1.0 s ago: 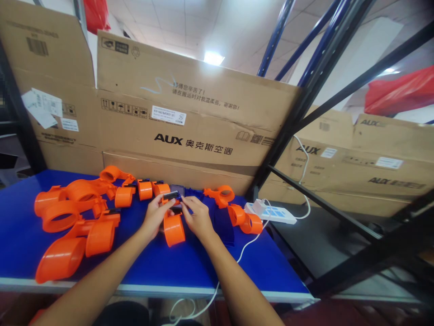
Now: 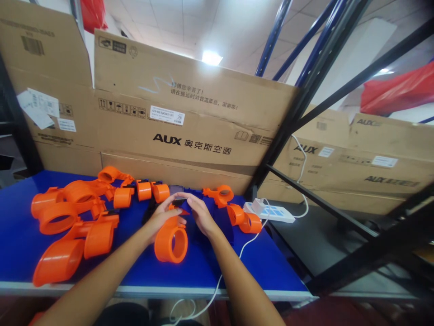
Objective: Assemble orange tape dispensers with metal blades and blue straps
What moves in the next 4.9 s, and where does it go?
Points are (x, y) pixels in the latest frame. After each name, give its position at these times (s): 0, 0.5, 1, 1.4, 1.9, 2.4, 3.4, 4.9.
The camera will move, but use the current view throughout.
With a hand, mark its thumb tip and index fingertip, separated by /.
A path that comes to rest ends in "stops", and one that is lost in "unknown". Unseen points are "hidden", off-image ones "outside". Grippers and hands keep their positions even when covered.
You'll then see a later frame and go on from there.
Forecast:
orange tape dispenser: (171, 237) (173, 235) (171, 228) (173, 226) (172, 228) (174, 233) (171, 228) (177, 213)
blue strap: hidden hidden hidden hidden (207, 219) (208, 208) (183, 196) (183, 203)
left hand: (183, 208)/(180, 193) (182, 205)/(185, 202) (173, 197)/(178, 198) (170, 194)/(175, 198) (172, 196)/(176, 200) (176, 200)/(182, 199) (169, 196)/(176, 196) (169, 198)/(165, 187)
right hand: (188, 198)/(180, 194) (183, 199)/(185, 196) (200, 192)/(196, 194) (208, 207)/(210, 201) (210, 209)/(205, 201) (209, 194)/(203, 188) (185, 198)/(182, 189) (180, 209)/(180, 193)

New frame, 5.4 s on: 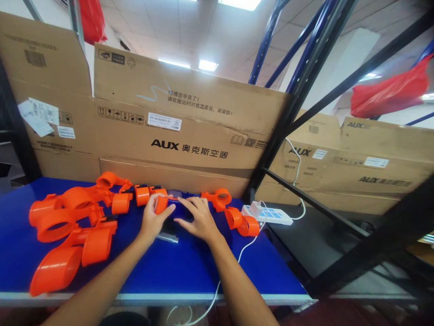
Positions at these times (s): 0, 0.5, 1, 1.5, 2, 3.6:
orange tape dispenser: (167, 208) (166, 208) (165, 207) (181, 214) (173, 212) (126, 196)
orange tape dispenser: (59, 264) (59, 264) (59, 264) (59, 264) (59, 264) (100, 228)
blue strap: (178, 214) (178, 214) (177, 212) (180, 195) (174, 195) hidden
left hand: (174, 206)/(165, 197) (173, 205)/(164, 196) (169, 201)/(163, 195) (176, 208)/(173, 198) (163, 198)/(162, 198) (101, 237)/(93, 203)
right hand: (177, 219)/(178, 198) (176, 220)/(178, 197) (177, 217)/(181, 195) (190, 198)/(185, 206) (181, 212)/(176, 198) (123, 245)/(132, 236)

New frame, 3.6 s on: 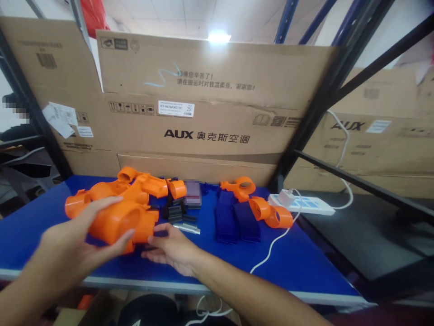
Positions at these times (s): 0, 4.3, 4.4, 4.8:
orange tape dispenser: (123, 223) hidden (192, 224) (192, 226)
metal blade: (187, 228) (203, 192) (204, 193) (201, 195)
right hand: (147, 238)/(154, 228) (213, 190)/(213, 192) stops

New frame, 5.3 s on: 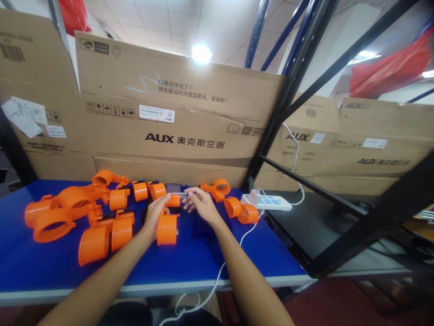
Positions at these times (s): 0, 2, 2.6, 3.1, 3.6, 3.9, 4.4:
black plastic roller: hidden (179, 209) (182, 209) (188, 192) (178, 198) stops
right hand: (188, 193)/(186, 193) (179, 212)/(175, 206) (181, 213)/(181, 207) (188, 196)/(186, 186) (182, 201)/(179, 194) (187, 199)/(185, 187) (199, 199)/(205, 191)

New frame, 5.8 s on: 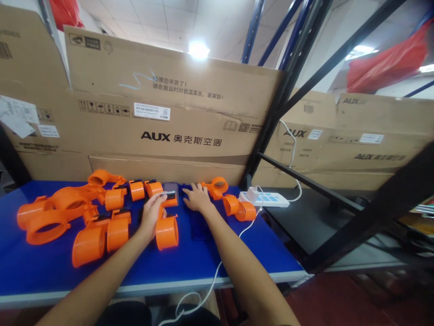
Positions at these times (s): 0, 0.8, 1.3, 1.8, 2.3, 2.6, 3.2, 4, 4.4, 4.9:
metal blade: (170, 193) (169, 192) hidden hidden (156, 185) (159, 186) (165, 189) (160, 191) (166, 195) hidden
black plastic roller: (171, 197) (170, 196) hidden hidden (158, 189) (162, 190) (167, 192) (162, 194) (167, 197) hidden
small blue clip: hidden hidden hidden hidden (168, 185) (174, 183) (173, 188) (168, 192) (175, 194) (176, 197)
right hand: (185, 198)/(185, 188) (189, 194)/(189, 192) (185, 199)/(183, 197) (169, 186)/(172, 184) (171, 182)/(172, 181) (179, 182)/(181, 182) (174, 193)/(175, 190) (174, 196)/(173, 197) (176, 193)/(177, 193) (180, 192)/(176, 190)

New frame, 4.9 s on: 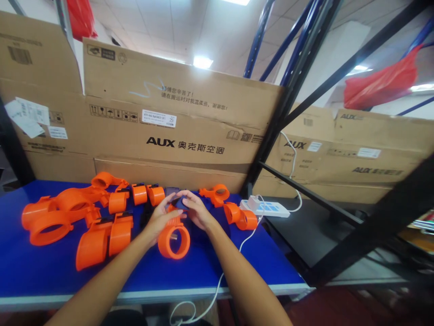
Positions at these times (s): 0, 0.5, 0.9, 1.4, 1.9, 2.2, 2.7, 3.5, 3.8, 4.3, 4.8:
orange tape dispenser: (174, 236) (174, 234) (173, 235) (170, 230) (170, 231) (172, 231) (171, 235) (178, 223) (178, 219) (169, 205) (168, 205)
blue strap: (200, 231) (200, 231) (200, 231) (200, 231) (201, 229) (201, 215) (185, 203) (180, 200) (181, 201) (180, 210) (179, 210)
left hand: (182, 209)/(176, 192) (178, 203)/(180, 199) (178, 203)/(178, 198) (172, 198)/(174, 200) (172, 198)/(174, 199) (172, 198)/(176, 200) (174, 201)/(178, 202) (169, 197)/(166, 193) (169, 198)/(164, 193) (172, 201)/(164, 192) (172, 200)/(163, 193)
right hand: (184, 197)/(179, 195) (180, 197)/(180, 195) (178, 198)/(181, 197) (198, 197)/(197, 194) (196, 214)/(198, 211) (202, 197)/(202, 199) (182, 201)/(181, 195) (179, 205)/(178, 197) (180, 204)/(178, 197) (177, 217)/(180, 196) (177, 217)/(180, 195)

